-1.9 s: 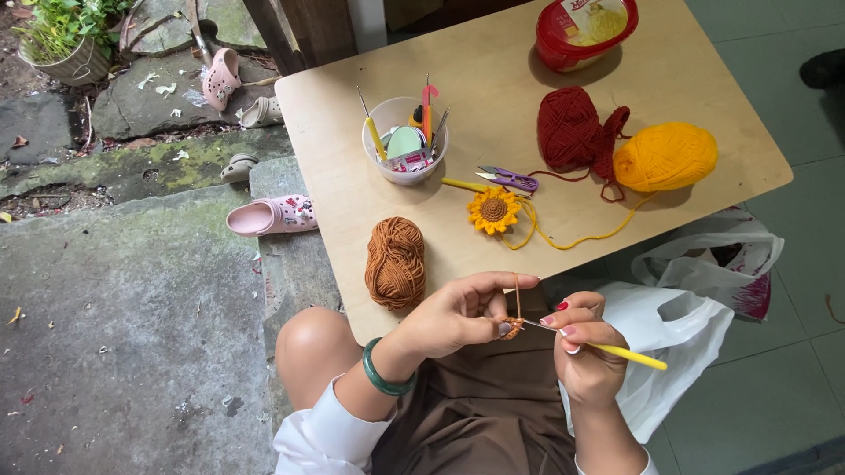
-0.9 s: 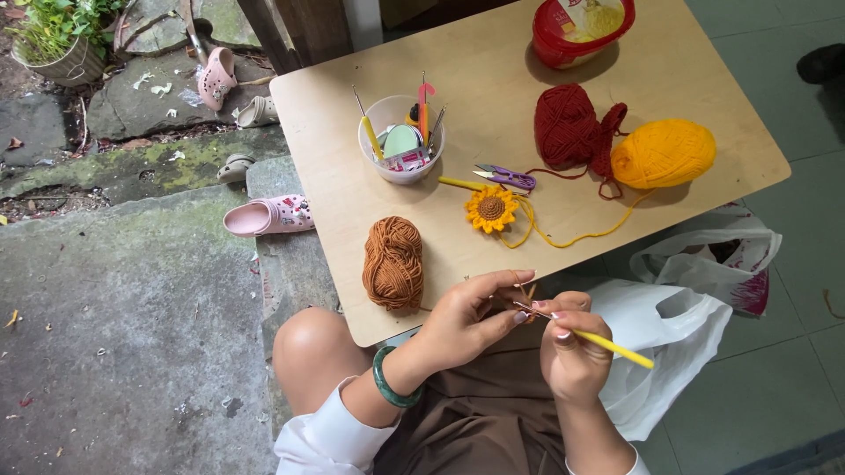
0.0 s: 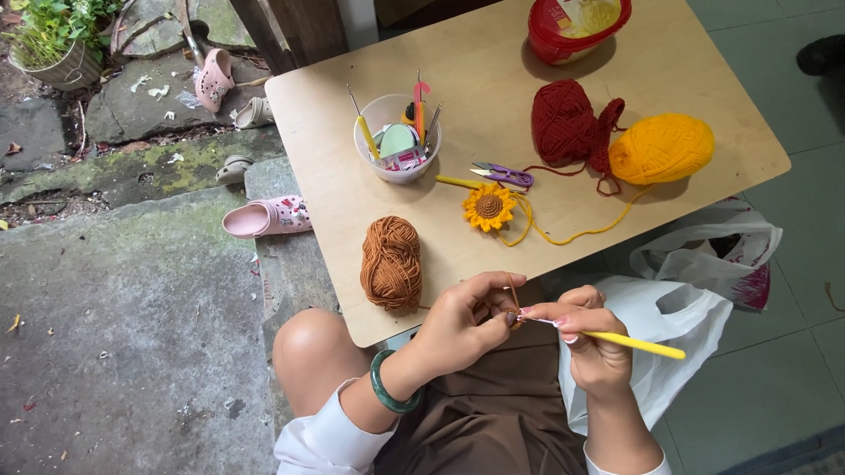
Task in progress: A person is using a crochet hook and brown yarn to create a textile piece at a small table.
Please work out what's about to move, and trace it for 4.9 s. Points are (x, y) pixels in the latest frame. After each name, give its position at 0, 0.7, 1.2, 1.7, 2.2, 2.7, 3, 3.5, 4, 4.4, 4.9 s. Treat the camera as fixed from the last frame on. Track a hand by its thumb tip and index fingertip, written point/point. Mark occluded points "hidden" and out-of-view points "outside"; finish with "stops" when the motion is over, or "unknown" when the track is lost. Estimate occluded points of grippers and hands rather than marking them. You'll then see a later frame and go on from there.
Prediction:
yellow-handled crochet hook: (613, 338) (579, 364) (565, 360) (592, 357) (601, 335) (599, 347) (586, 353) (562, 362) (585, 351) (587, 347) (598, 339)
small brown crochet piece: (514, 319) (520, 307) (536, 304) (517, 306) (512, 300) (523, 310) (519, 311) (526, 306) (534, 318) (540, 322) (515, 309)
left hand: (509, 316)/(525, 283) (516, 311)/(517, 271) (528, 312)/(521, 272) (505, 307)/(517, 267) (499, 303)/(517, 266) (516, 309)/(525, 271) (517, 304)/(523, 266) (512, 313)/(535, 276) (530, 318)/(539, 268) (530, 319)/(538, 268) (513, 305)/(525, 258)
right hand: (568, 329)/(563, 335) (552, 338)/(544, 332) (546, 325)/(545, 321) (556, 326)/(548, 332) (565, 325)/(561, 319) (559, 332)/(559, 328) (551, 333)/(550, 329) (541, 327)/(535, 322) (550, 329)/(551, 329) (550, 335)/(559, 328) (561, 327)/(560, 327)

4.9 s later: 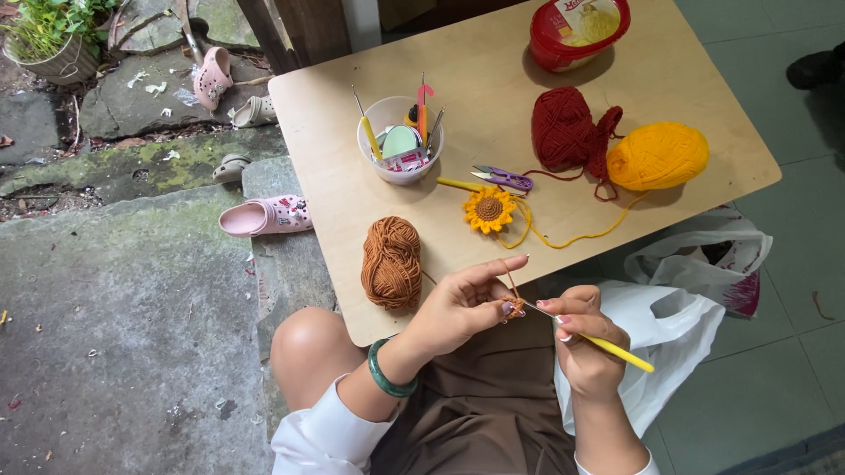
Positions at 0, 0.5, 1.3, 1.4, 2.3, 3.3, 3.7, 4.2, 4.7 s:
yellow-handled crochet hook: (597, 340) (607, 322) (586, 314) (587, 312) (610, 343) (573, 357) (561, 367) (599, 343) (591, 334)
small brown crochet piece: (515, 310) (517, 314) (525, 308) (524, 309) (519, 315) (522, 304) (533, 315) (516, 309) (515, 310)
left hand: (513, 306)/(525, 260) (514, 311)/(529, 274) (517, 307)/(523, 272) (517, 308)/(523, 273) (515, 311)/(522, 278) (512, 308)/(519, 271) (525, 314)/(529, 280) (510, 307)/(519, 273) (510, 308)/(519, 274)
right hand: (560, 328)/(559, 328) (579, 325)/(576, 315) (566, 315)/(565, 306) (567, 313)/(568, 307) (567, 333)/(561, 331) (547, 324)/(537, 324) (545, 325)/(538, 330) (561, 329)/(557, 329) (557, 328)/(554, 318)

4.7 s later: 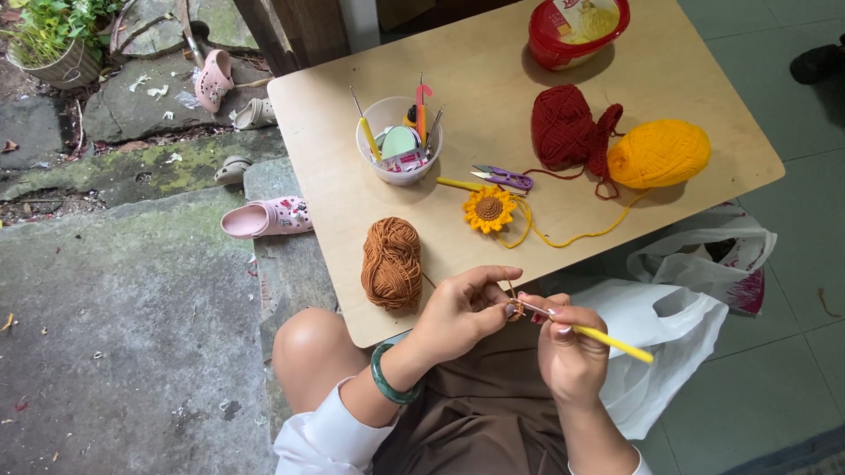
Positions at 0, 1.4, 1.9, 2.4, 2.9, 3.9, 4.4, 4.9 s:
yellow-handled crochet hook: (591, 334) (607, 343) (590, 317) (593, 326) (607, 336) (607, 346) (587, 368) (564, 370)
small brown crochet piece: (515, 310) (516, 317) (520, 316) (524, 315) (519, 320) (519, 320) (523, 313) (539, 316)
left hand: (510, 308)/(520, 274) (513, 313)/(527, 277) (516, 313)/(530, 280) (516, 311)/(526, 281) (516, 312)/(525, 289) (511, 309)/(524, 287) (513, 310)/(525, 279) (529, 315)/(530, 282)
right hand: (558, 327)/(554, 318) (569, 336)/(566, 332) (574, 319)/(572, 310) (570, 323)/(566, 317) (572, 334)/(564, 329) (569, 338)/(564, 333) (558, 337)/(550, 341) (548, 332)/(545, 330)

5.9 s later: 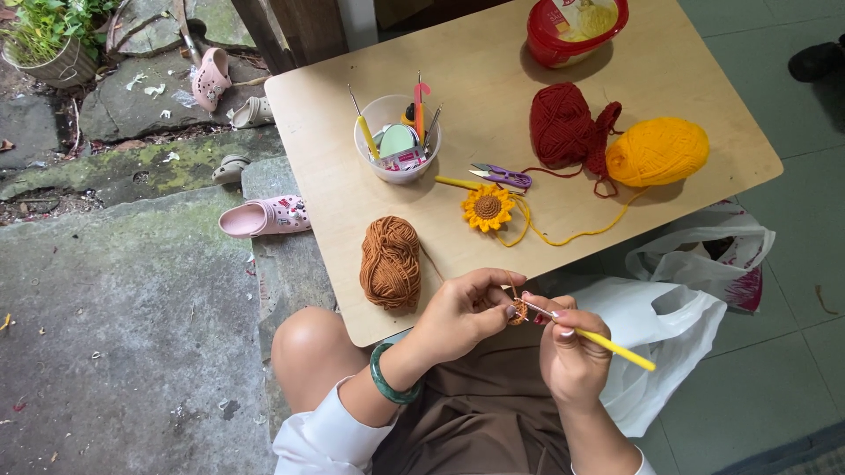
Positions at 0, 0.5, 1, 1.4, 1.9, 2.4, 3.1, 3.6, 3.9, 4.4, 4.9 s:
yellow-handled crochet hook: (593, 338) (571, 356) (589, 341) (595, 345) (590, 317) (591, 323) (593, 339) (567, 361) (561, 363) (574, 359) (591, 360)
left hand: (514, 309)/(523, 283) (519, 307)/(532, 278) (521, 311)/(530, 266) (512, 308)/(527, 270) (514, 313)/(531, 283) (516, 311)/(530, 285) (511, 306)/(520, 285) (511, 307)/(519, 279) (527, 312)/(529, 278) (519, 307)/(528, 275) (521, 319)/(536, 287)
right hand: (559, 330)/(557, 322) (543, 328)/(538, 324) (557, 332)/(555, 323) (563, 332)/(561, 330) (577, 316)/(574, 306) (567, 320)/(565, 312) (557, 325)/(548, 323) (544, 331)/(535, 326) (543, 324)/(540, 326) (548, 328)/(540, 329) (557, 334)/(555, 340)

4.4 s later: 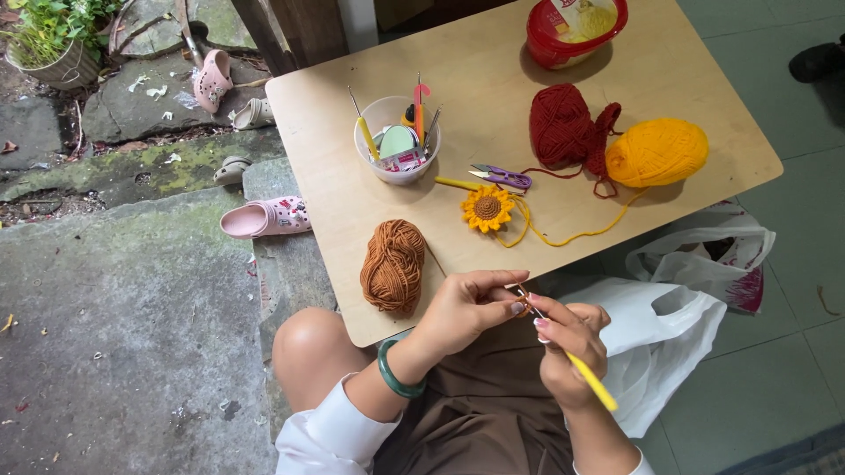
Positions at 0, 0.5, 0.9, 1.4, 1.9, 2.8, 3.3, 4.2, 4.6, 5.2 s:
yellow-handled crochet hook: (573, 359) (591, 359) (603, 339) (579, 358) (589, 351) (593, 314) (590, 323) (589, 352) (574, 360) (575, 348)
right hand: (548, 327)/(539, 329) (557, 334)/(554, 340) (571, 330)/(566, 326) (548, 331)/(542, 327) (555, 337)/(556, 335) (580, 317)/(576, 310) (563, 319)/(560, 308) (556, 327)/(549, 329) (550, 332)/(543, 330) (547, 326)/(541, 326)

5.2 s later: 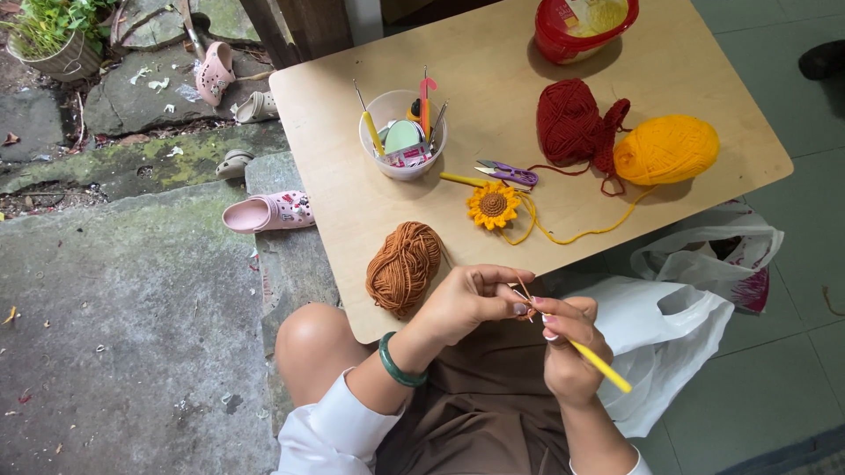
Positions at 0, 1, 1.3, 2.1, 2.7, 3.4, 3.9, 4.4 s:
yellow-handled crochet hook: (581, 348) (605, 346) (608, 335) (573, 361) (597, 346) (595, 340) (604, 342) (614, 330)
right hand: (553, 326)/(546, 326) (572, 333)/(563, 332) (576, 328)/(570, 320) (550, 329)/(543, 329) (564, 331)/(562, 326) (562, 331)/(569, 320) (568, 331)/(567, 324) (585, 332)/(582, 322)

